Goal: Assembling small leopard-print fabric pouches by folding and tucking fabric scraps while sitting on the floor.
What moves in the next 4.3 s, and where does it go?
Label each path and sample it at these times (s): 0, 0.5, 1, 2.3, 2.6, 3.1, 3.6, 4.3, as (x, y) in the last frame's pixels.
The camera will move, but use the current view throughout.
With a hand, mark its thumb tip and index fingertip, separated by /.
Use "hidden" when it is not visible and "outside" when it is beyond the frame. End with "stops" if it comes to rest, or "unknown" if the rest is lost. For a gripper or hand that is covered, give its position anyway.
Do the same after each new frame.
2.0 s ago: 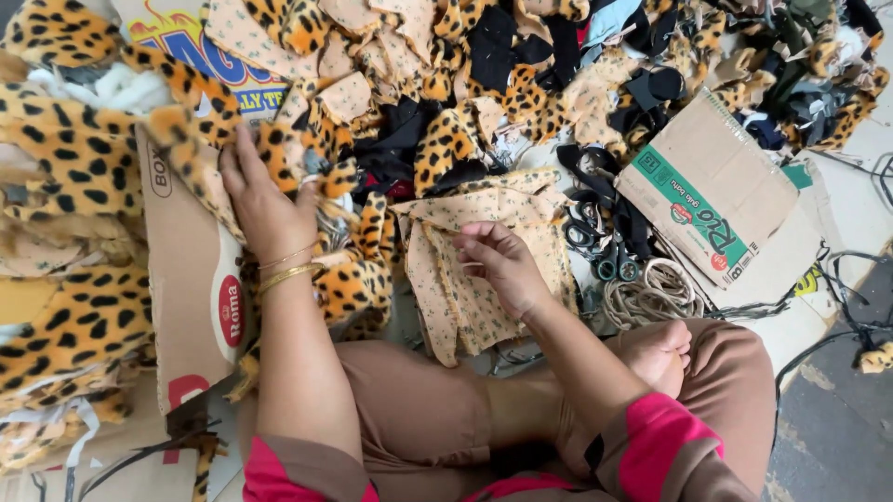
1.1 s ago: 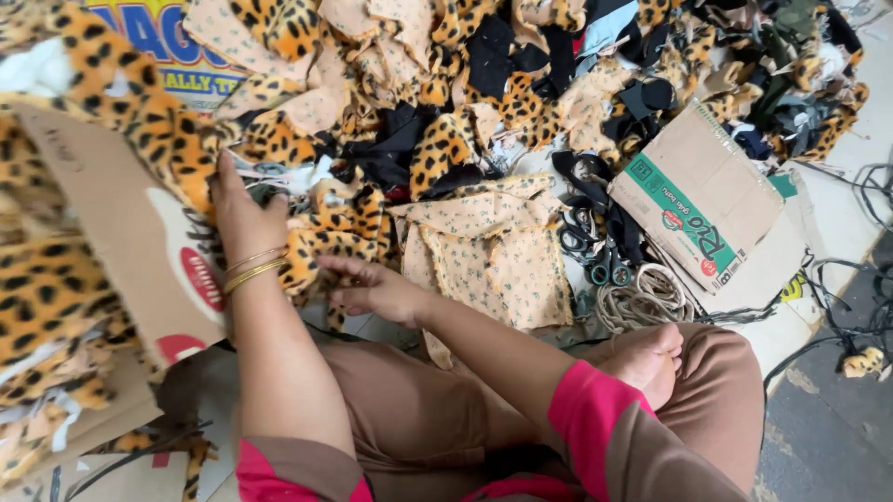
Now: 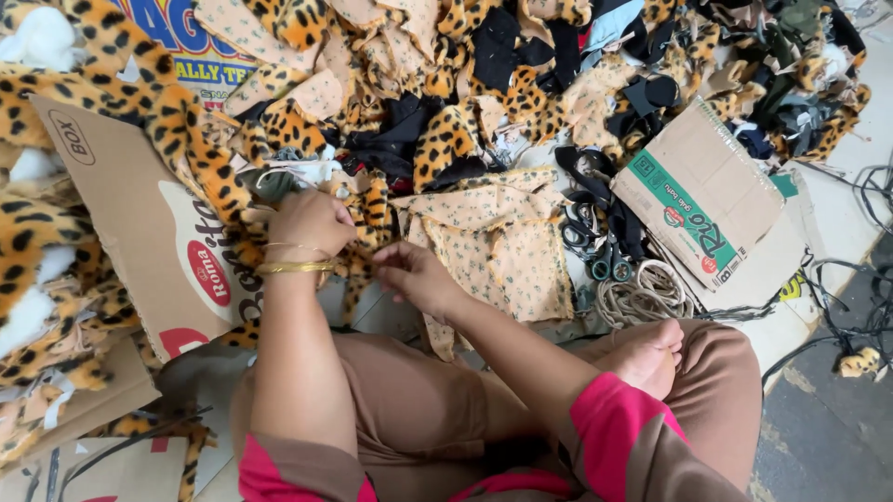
leopard-print fabric scrap: (349, 255) (430, 240) (427, 227) (417, 186) (491, 242) (492, 252) (487, 240) (491, 230)
left hand: (355, 233)/(354, 229) (438, 210)/(438, 193) (428, 223)/(427, 212) (428, 199)/(415, 168) (494, 290)/(506, 171) (499, 265)/(487, 213) (469, 290)/(478, 211) (461, 266)/(478, 206)
right hand: (380, 273)/(375, 260) (437, 223)/(432, 204) (542, 170)/(537, 153) (474, 169)/(456, 162) (502, 218)/(489, 196) (509, 239)/(515, 215) (520, 259)/(503, 203) (511, 247)/(526, 199)

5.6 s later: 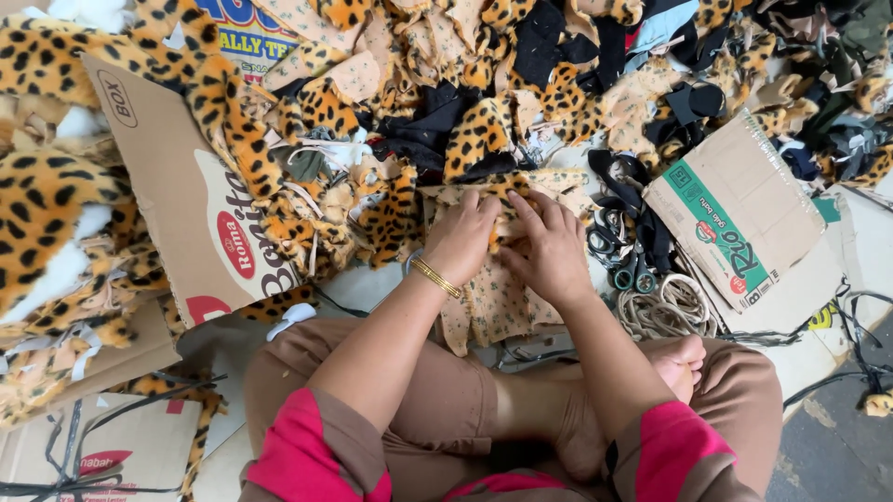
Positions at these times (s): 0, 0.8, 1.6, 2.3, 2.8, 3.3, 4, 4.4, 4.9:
bunch of leopard scraps with beige strips: (321, 174) (334, 162) (357, 147) (326, 162) (360, 193) (602, 276) (543, 263) (549, 272) (521, 266)
left hand: (480, 234)/(490, 217) (372, 197)/(365, 182) (320, 133)/(332, 159) (318, 126)/(329, 112) (388, 231)/(403, 184) (589, 307)/(594, 271) (516, 289)/(533, 256) (526, 305)/(544, 284) (490, 240)/(490, 233)
right hand: (503, 255)/(511, 193) (424, 252)/(419, 231) (380, 162)/(371, 134) (336, 178)/(333, 180) (413, 183)/(400, 174) (650, 269)/(649, 230) (573, 273)/(577, 220) (586, 254)/(567, 219) (518, 236)/(538, 189)

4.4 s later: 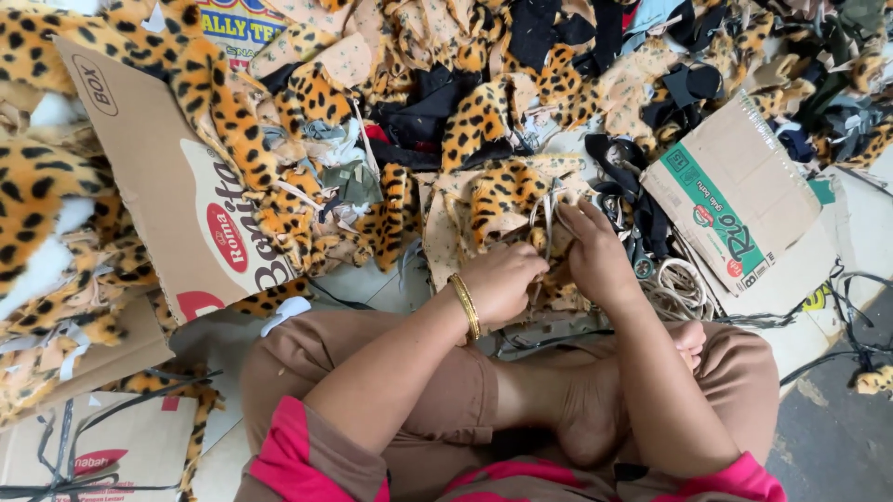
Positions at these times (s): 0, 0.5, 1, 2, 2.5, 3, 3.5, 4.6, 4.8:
bunch of leopard scraps with beige strips: (547, 258) (517, 253) (530, 251) (528, 253) (557, 247) stops
bunch of white, green and leopard scraps: (343, 165) (343, 165) (343, 165) (343, 165) (335, 158) (346, 184) (456, 196) (479, 226) (480, 227)
left hand: (523, 292)/(541, 271) (486, 227)/(486, 220) (496, 235)/(511, 211) (500, 227)/(507, 209) (303, 166)/(304, 131) (300, 168)/(298, 131) (421, 218)/(458, 145) (460, 198)/(453, 181) (470, 208)/(468, 176)
right hand: (583, 239)/(564, 204) (514, 222)/(533, 174) (572, 196)/(557, 184) (557, 232)/(562, 196) (358, 211)/(336, 148) (364, 197)/(355, 174) (480, 194)/(457, 174) (482, 281)/(469, 243) (477, 281)/(465, 241)

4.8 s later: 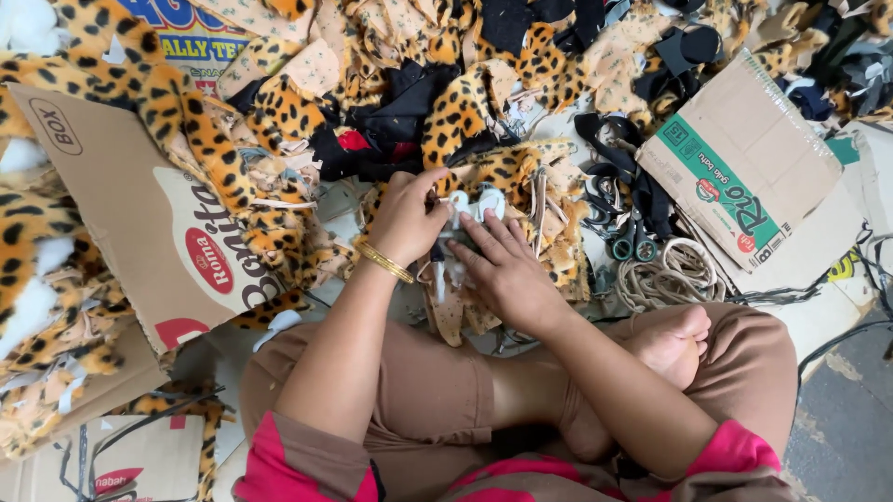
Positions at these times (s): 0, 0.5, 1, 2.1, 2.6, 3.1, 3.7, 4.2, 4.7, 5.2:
bunch of white, green and leopard scraps: (465, 223) (465, 224) (472, 223) (465, 222) (469, 217) (475, 213) (484, 227) stops
bunch of leopard and peach scraps: hidden hidden hidden hidden hidden hidden (257, 158) (315, 172) (318, 194) (289, 183)
left hand: (447, 207)/(444, 173) (440, 219)/(449, 199) (456, 227)/(464, 208) (435, 214)/(434, 213) (452, 226)/(451, 216) (347, 185)/(348, 172) (234, 189)/(209, 151) (327, 223)/(295, 163) (293, 201)/(294, 182) (264, 147)/(250, 118)
right hand: (462, 280)/(445, 242) (466, 264)/(458, 222) (456, 278)/(454, 232) (457, 266)/(452, 221) (453, 270)/(450, 224) (416, 262)/(416, 218) (315, 200)/(278, 184) (363, 174)/(357, 173) (353, 183)/(346, 184) (292, 164)/(292, 140)

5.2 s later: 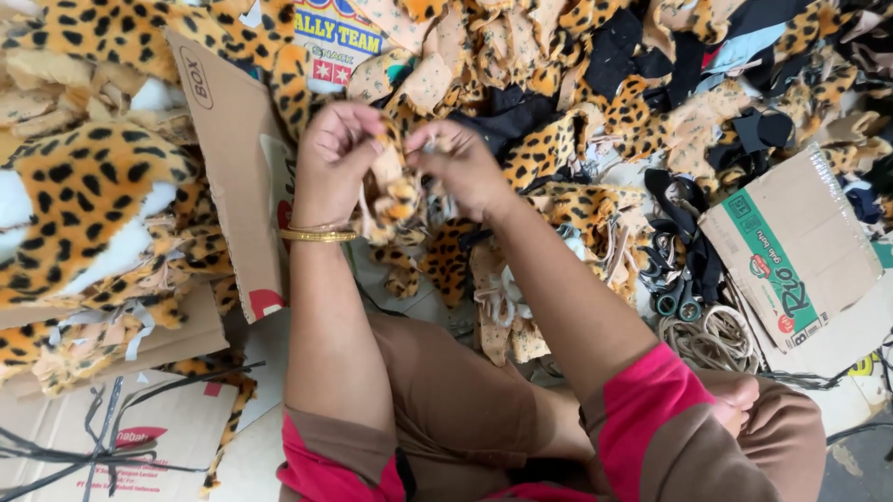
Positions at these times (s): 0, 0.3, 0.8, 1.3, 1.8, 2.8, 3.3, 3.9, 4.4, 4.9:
bunch of leopard and peach scraps: (392, 181) (390, 179) (407, 205) (550, 218) (617, 325) (553, 323) (552, 333) (548, 329) (540, 322) (538, 328)
left hand: (378, 142)/(376, 112) (358, 144)/(357, 117) (360, 136)/(347, 116) (537, 292)/(529, 221) (573, 304)/(583, 288) (535, 330)/(533, 307) (550, 370)/(541, 334) (530, 331)/(525, 327) (526, 312)/(527, 310) (530, 318)/(529, 314)
right hand: (399, 164)/(405, 141) (414, 175)/(409, 127) (409, 237)/(413, 218) (579, 234)/(590, 203) (633, 351)/(636, 317) (574, 347)/(576, 313) (561, 350)/(558, 331) (561, 352)/(567, 341) (544, 353)/(557, 343) (531, 366)/(537, 357)

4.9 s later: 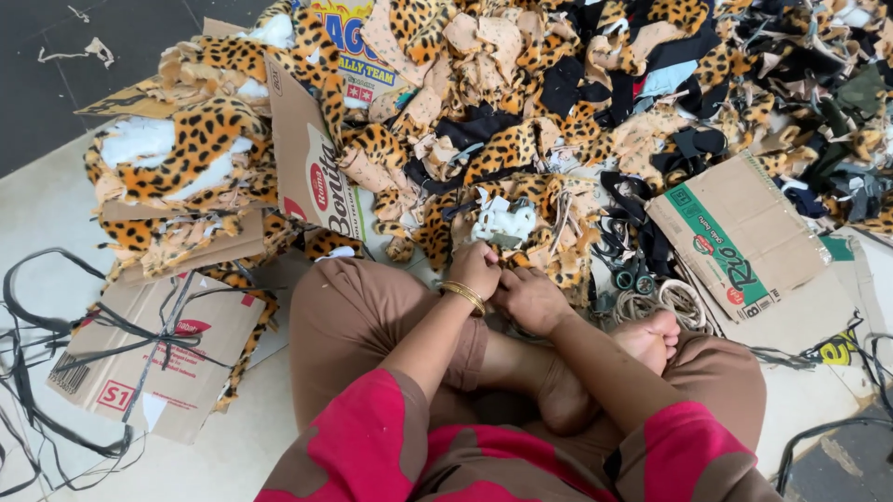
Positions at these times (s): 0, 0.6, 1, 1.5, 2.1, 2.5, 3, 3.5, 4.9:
bunch of leopard and peach scraps: (502, 275) (486, 268) (495, 253) stops
small tan furry scrap bunch: hidden (411, 210) (409, 197) (415, 166) (439, 132) (527, 161) (512, 181) (516, 183) (515, 199)
left hand: (494, 265)/(494, 262) (405, 215)/(410, 213) (406, 216)/(410, 206) (405, 195)/(412, 177) (412, 172)/(412, 157) (428, 192)/(431, 175) (481, 185)/(495, 163) (519, 218)/(524, 187) (510, 281)/(514, 194)
right hand: (493, 302)/(499, 296) (481, 270)/(479, 254) (414, 225)/(410, 205) (419, 174)/(420, 164) (439, 130)/(438, 115) (534, 161)/(527, 148) (525, 185)/(541, 161) (518, 201)/(524, 167) (508, 236)/(524, 203)

